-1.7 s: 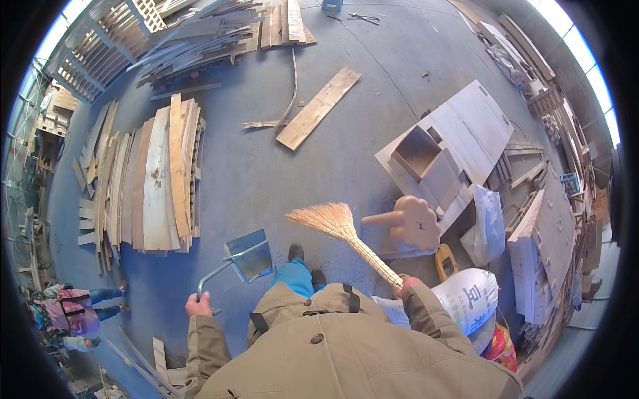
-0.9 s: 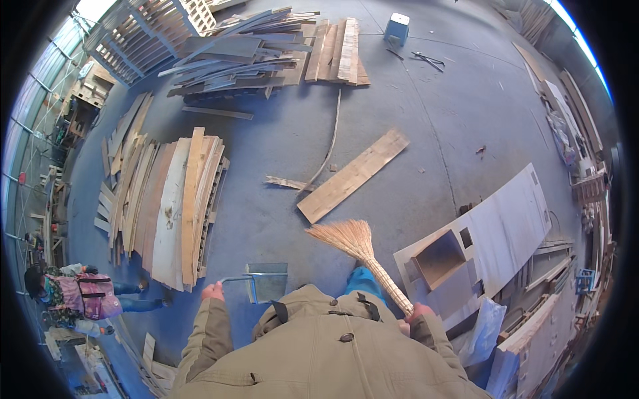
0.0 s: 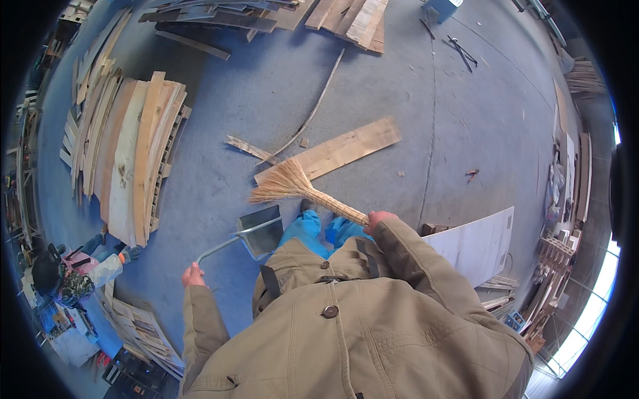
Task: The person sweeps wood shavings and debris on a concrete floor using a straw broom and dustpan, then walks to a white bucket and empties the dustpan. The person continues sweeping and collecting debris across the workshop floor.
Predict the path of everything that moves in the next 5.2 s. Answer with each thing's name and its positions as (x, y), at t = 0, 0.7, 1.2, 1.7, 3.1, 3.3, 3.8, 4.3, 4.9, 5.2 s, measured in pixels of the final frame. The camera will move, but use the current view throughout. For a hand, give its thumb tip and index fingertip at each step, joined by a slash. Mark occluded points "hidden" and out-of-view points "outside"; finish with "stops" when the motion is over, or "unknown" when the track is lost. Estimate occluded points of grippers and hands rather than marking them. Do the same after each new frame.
straw hand broom: (305, 190) (379, 126) (474, 118) (452, 171) (488, 138) (479, 170) (469, 169) (508, 96) (508, 156) (506, 143)
long-handled metal dustpan: (260, 232) (285, 200) (358, 121) (402, 80) (449, 58) (458, 50) (464, 63) (469, 75) (476, 71) (475, 74)
left hand: (192, 261)/(200, 273) (209, 244)/(219, 261) (284, 126)/(284, 148) (349, 58)/(342, 71) (428, 13)/(422, 14) (441, 15)/(432, 15) (457, 4)/(452, 5) (466, 18)/(461, 18) (468, 14)/(466, 17) (468, 21)/(463, 22)
right hand: (366, 231)/(374, 222) (426, 164)/(429, 162) (479, 159)/(482, 165) (443, 221)/(443, 221) (482, 156)/(477, 157) (472, 178)/(467, 180) (459, 145)/(454, 142) (502, 93)/(497, 94) (503, 159)/(499, 162) (499, 135)/(496, 137)

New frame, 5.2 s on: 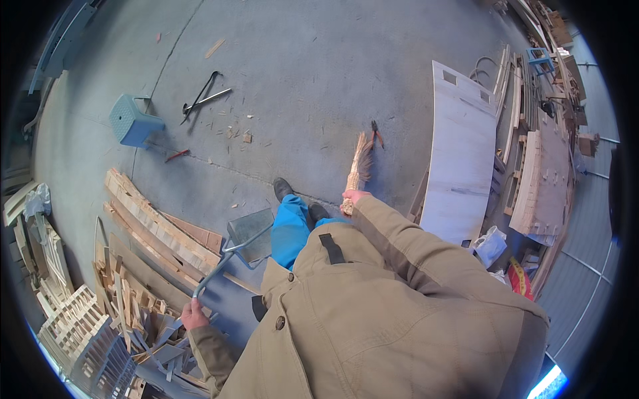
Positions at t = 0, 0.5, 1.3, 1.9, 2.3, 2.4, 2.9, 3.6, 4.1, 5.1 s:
straw hand broom: (357, 168) (263, 132) (414, 110) (352, 70) (393, 68) (394, 68) (313, 85) (370, 37) (389, 5) (329, 42)
long-handled metal dustpan: (251, 236) (227, 214) (243, 163) (269, 140) (278, 145) (281, 148) (266, 165) (254, 169) (286, 121) (298, 115)
left hand: (192, 298)/(199, 307) (174, 272)/(181, 282) (165, 240)/(174, 254) (196, 230)/(207, 245) (206, 228)/(214, 242) (207, 229)/(214, 242) (219, 252)/(228, 262) (219, 225)/(223, 234) (225, 209)/(239, 223) (281, 189)/(292, 197)
right hand: (343, 193)/(344, 196) (273, 169)/(277, 167) (402, 128)/(400, 133) (362, 107)/(365, 104) (403, 98)/(404, 96) (392, 95)/(393, 94) (314, 128)/(320, 124) (391, 67)/(395, 64) (396, 25)/(398, 25) (386, 60)/(373, 54)

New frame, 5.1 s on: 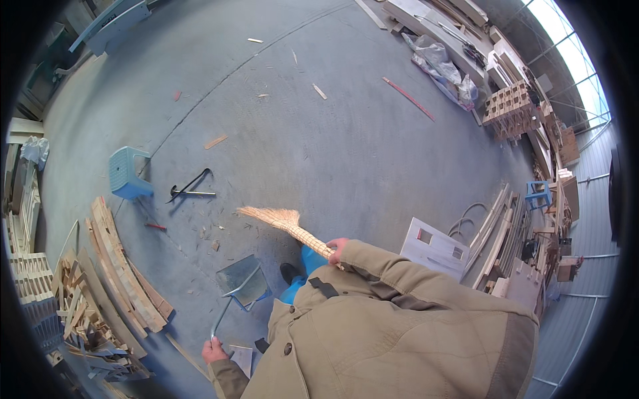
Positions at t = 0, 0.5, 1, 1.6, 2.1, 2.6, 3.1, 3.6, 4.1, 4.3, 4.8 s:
straw hand broom: (290, 225) (346, 145) (305, 175) (326, 83) (330, 58) (303, 89) (305, 45) (325, 42) (305, 46) (308, 29) (298, 26)
long-handled metal dustpan: (244, 281) (240, 292) (281, 266) (258, 231) (265, 182) (295, 154) (271, 151) (287, 143) (275, 122) (270, 116) (278, 113)
left hand: (211, 336)/(218, 344) (214, 346)/(220, 354) (224, 334)/(233, 344) (236, 278)/(243, 290) (234, 242)/(246, 255) (273, 208)/(280, 218) (281, 191)/(288, 201) (280, 185)/(291, 192) (269, 156)/(279, 162) (269, 147)/(279, 153) (286, 136)/(296, 141)
right hand: (331, 264)/(328, 245) (354, 181)/(358, 175) (336, 209)/(334, 201) (350, 115)/(353, 113) (331, 78)/(334, 80) (331, 104)/(328, 106) (329, 58)/(329, 58) (338, 54)/(340, 56) (348, 48)/(345, 50) (336, 37)/(337, 39) (310, 35)/(312, 35)

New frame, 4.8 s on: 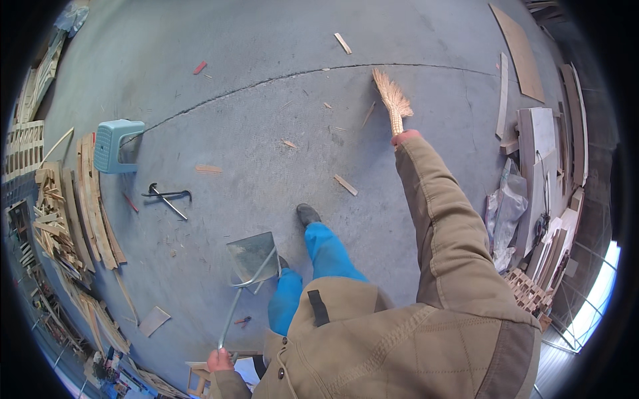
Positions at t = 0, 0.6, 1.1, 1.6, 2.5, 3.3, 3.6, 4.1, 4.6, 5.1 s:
straw hand broom: (394, 107) (365, 122) (324, 128) (298, 168) (269, 236) (275, 238) (324, 194) (332, 202) (344, 197) (295, 192)
long-handled metal dustpan: (254, 259) (257, 252) (260, 258) (260, 275) (242, 307) (246, 314) (247, 307) (244, 291) (240, 291) (243, 308)
left hand: (220, 347)/(225, 356) (233, 337)/(237, 345) (241, 345)/(246, 352) (248, 345)/(249, 350) (242, 367)/(248, 370) (244, 366)/(246, 369) (244, 364)/(247, 367) (241, 357)/(244, 361) (242, 355)/(244, 359) (248, 366)/(250, 369)
right hand: (394, 145)/(400, 139) (409, 194)/(410, 173) (343, 189)/(346, 178) (354, 226)/(352, 201) (333, 286)/(331, 261) (335, 284)/(336, 263) (355, 248)/(362, 228) (368, 265)/(372, 244) (379, 263)/(385, 239) (323, 243)/(328, 223)

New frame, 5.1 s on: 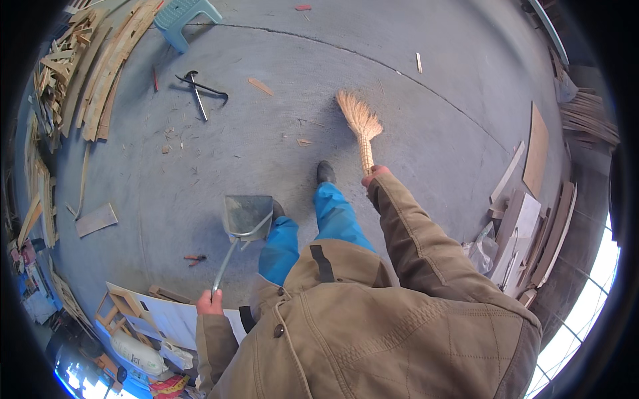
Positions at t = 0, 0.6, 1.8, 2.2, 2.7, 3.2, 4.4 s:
straw hand broom: (363, 131) (340, 161) (232, 180) (181, 204) (227, 145) (180, 167) (147, 110)
long-handled metal dustpan: (249, 217) (222, 244) (146, 246) (149, 264) (156, 260) (145, 245) (147, 242)
left hand: (218, 292)/(216, 299) (203, 297)/(203, 304) (141, 313)/(143, 316) (139, 308)/(141, 312) (138, 316)/(142, 320) (137, 309)/(141, 312) (141, 304)/(144, 309)
right hand: (366, 184)/(372, 172) (361, 227)/(371, 209) (232, 220)/(240, 212) (207, 256)/(218, 239) (227, 191)/(241, 182) (205, 224)/(218, 204) (173, 145)/(179, 131)

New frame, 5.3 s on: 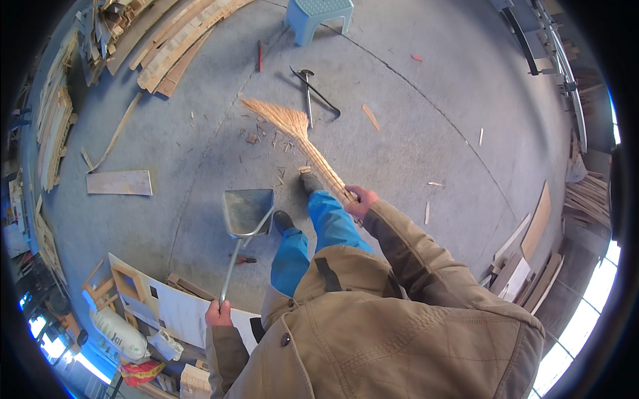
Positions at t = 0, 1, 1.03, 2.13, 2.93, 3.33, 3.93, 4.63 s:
straw hand broom: (298, 133) (323, 123) (322, 125) (387, 122) (400, 88) (404, 70) (424, 139) (377, 179)
long-handled metal dustpan: (248, 212) (267, 203) (267, 200) (218, 185) (260, 166) (296, 153) (295, 186) (266, 254)
left hand: (226, 302)/(225, 307) (228, 281)/(225, 287) (226, 279)/(223, 285) (190, 236)/(186, 244) (214, 239)/(211, 250) (237, 232)/(236, 240) (261, 266)/(259, 272) (252, 306)/(249, 312)
right hand: (347, 209)/(347, 188) (375, 199)/(374, 181) (375, 203)/(375, 185) (413, 204)/(420, 190) (431, 151)/(433, 142) (433, 120)/(429, 109) (466, 203)/(463, 184) (422, 236)/(420, 218)

